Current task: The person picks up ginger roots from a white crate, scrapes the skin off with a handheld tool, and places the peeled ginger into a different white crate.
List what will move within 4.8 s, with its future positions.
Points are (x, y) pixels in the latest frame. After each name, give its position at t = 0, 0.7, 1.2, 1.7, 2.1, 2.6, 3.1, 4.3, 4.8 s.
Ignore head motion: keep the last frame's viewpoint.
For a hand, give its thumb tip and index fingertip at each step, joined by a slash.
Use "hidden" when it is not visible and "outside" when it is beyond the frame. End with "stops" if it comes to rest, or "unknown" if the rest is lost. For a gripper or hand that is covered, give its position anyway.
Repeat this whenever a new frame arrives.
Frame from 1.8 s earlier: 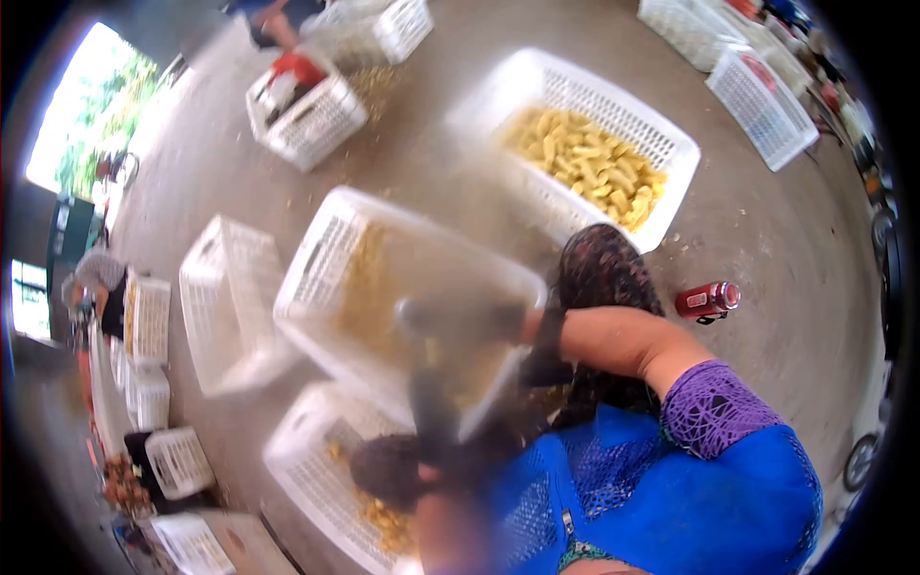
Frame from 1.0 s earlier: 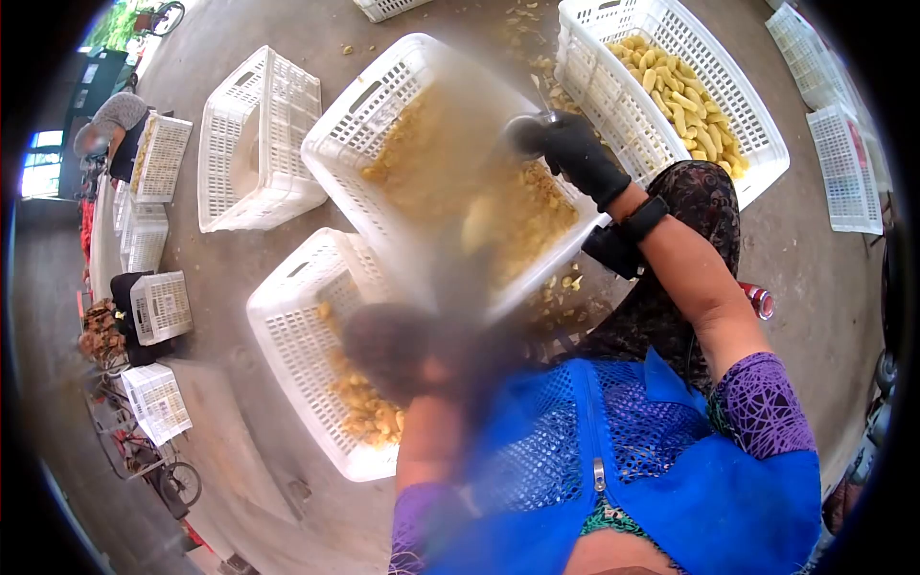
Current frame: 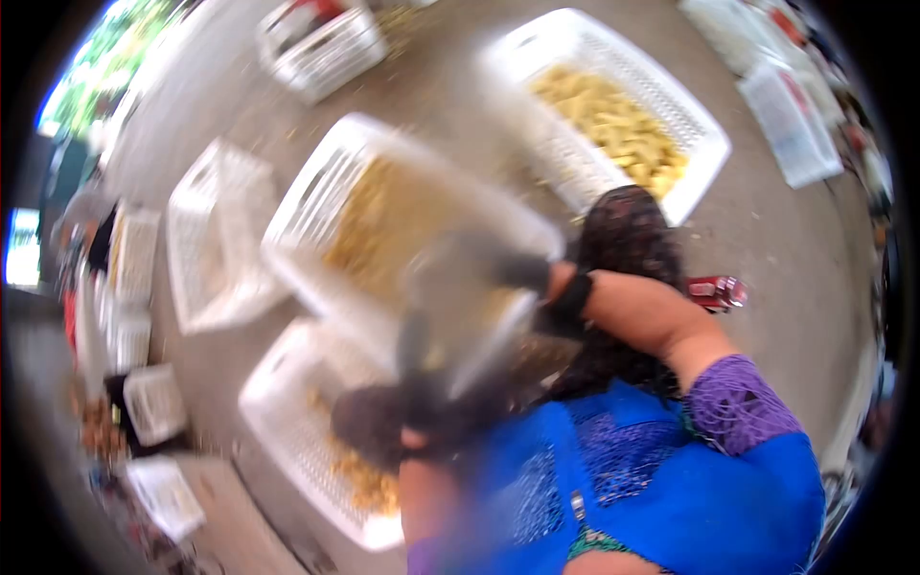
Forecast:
metal peeler with curved blade: (428, 263) (446, 209) (445, 222) (459, 189) (443, 245) (459, 195) (442, 238) (453, 209) (432, 237)
long yellow ginger root: (422, 292) (423, 277) (432, 286) (441, 294) (430, 303) (437, 303) stops
left hand: (449, 320)/(446, 308) (454, 340)/(437, 308) (440, 302)/(443, 287) (455, 314)/(451, 304) (444, 309)/(449, 301) (447, 321)/(448, 309) (453, 327)/(444, 306) (461, 332)/(463, 309) (453, 312)/(455, 307)
right hand: (459, 245)/(438, 242) (441, 224)/(429, 221) (444, 247)/(432, 245) (448, 211)/(446, 204) (437, 261)/(438, 256) (448, 215)/(450, 211) (439, 249)/(433, 238) (459, 204)/(451, 205) (440, 246)/(435, 232)

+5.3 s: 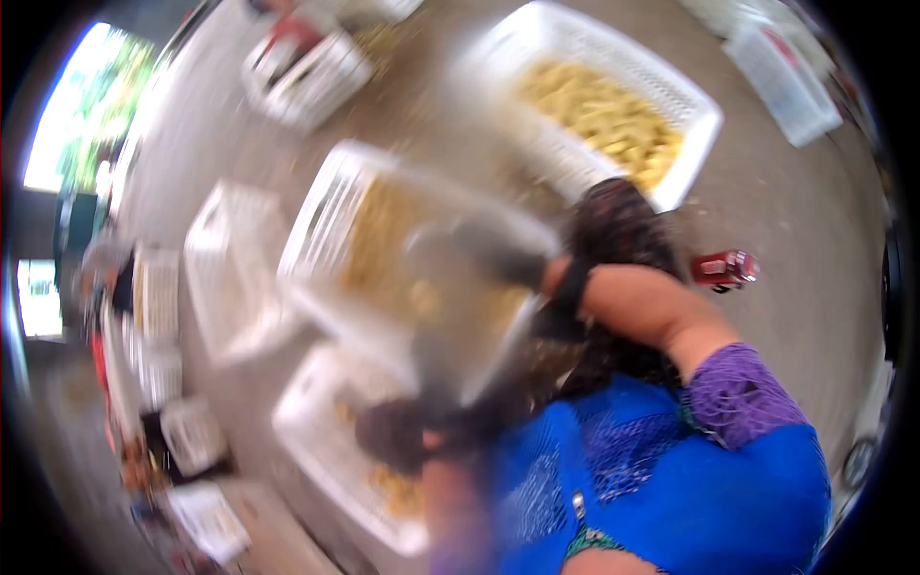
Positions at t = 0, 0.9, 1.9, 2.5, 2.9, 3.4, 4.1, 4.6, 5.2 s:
metal peeler with curved blade: (428, 239) (431, 269) (452, 298) (454, 292) (458, 304) (454, 293) (461, 307) (461, 265) (448, 300)
long yellow ginger root: (427, 305) (441, 321) (418, 320) (408, 323) (409, 322) (409, 330) (405, 330) (398, 341) (419, 336)
left hand: (456, 325)/(459, 311) (452, 329)/(437, 312) (445, 349)/(428, 327) (435, 342)/(415, 319) (435, 342)/(414, 319) (434, 348)/(408, 320) (420, 348)/(408, 331) (414, 358)/(392, 337) (445, 347)/(442, 335)
right hand: (452, 245)/(438, 241) (428, 277)/(422, 265) (468, 290)/(472, 283) (459, 287)/(465, 272) (468, 288)/(473, 282) (466, 278)/(466, 273) (474, 282)/(476, 282) (463, 268)/(464, 256) (466, 285)/(453, 283)

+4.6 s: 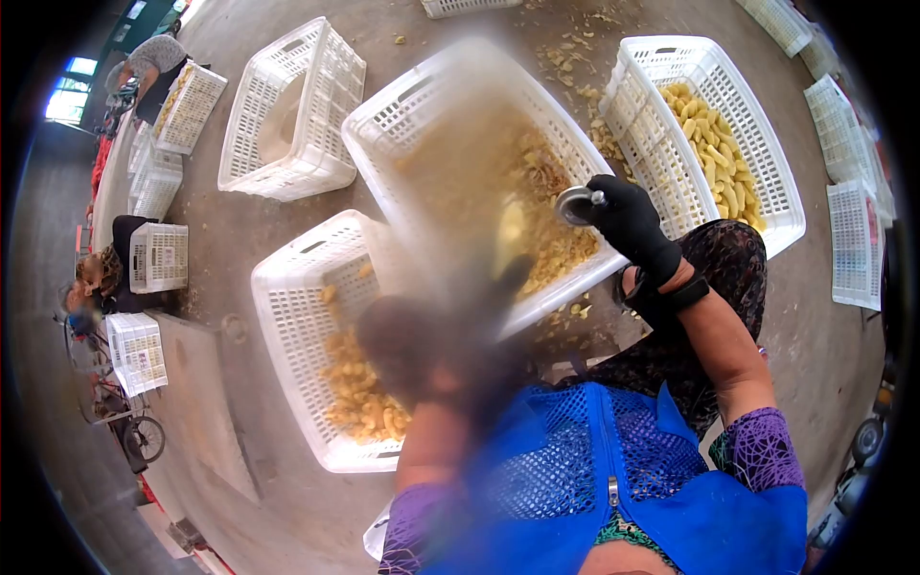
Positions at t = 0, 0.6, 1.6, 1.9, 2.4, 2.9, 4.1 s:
metal peeler with curved blade: (578, 203) (545, 228) (536, 216) (529, 232) (549, 197) (539, 250) (552, 192)
long yellow ginger root: (510, 234) (512, 244) (505, 254) (510, 257) (498, 250) (494, 255) (509, 252)
left hand: (524, 261)/(500, 228) (535, 269)/(535, 256) (532, 263)/(527, 238) (539, 264)/(534, 239) (529, 266)/(524, 244) (530, 271)/(525, 248) (537, 253)/(533, 233)
right hand: (578, 207)/(585, 196) (570, 224)/(560, 214) (563, 211)/(571, 208) (561, 219)/(563, 220) (561, 203)/(576, 198) (569, 235)/(570, 227) (565, 202)/(575, 194)

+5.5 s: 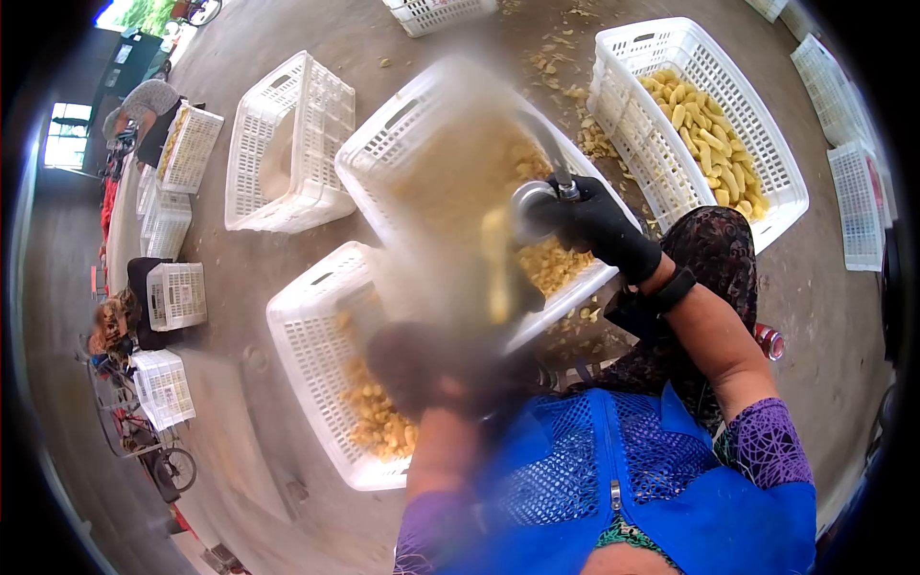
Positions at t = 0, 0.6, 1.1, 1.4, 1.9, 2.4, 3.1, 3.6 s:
metal peeler with curved blade: (552, 187) (548, 169) (548, 192) (535, 242) (561, 185) (553, 211) (540, 218) (542, 171)
long yellow ginger root: (497, 264) (500, 276) (506, 259) (492, 257) (488, 252) (517, 283) (478, 253) (514, 262)
left hand: (493, 268)/(517, 247) (486, 267)/(518, 263) (509, 284)/(515, 280) (505, 287)/(509, 277) (497, 282)/(500, 265) (522, 277)/(526, 246) (521, 272)/(515, 243) (515, 291)/(508, 265)
right hand: (532, 208)/(528, 206) (532, 182)/(534, 187) (538, 205)/(543, 186) (542, 243)/(551, 229) (550, 197)/(553, 197) (555, 242)/(534, 225) (526, 232)/(536, 243) (536, 185)/(531, 177)

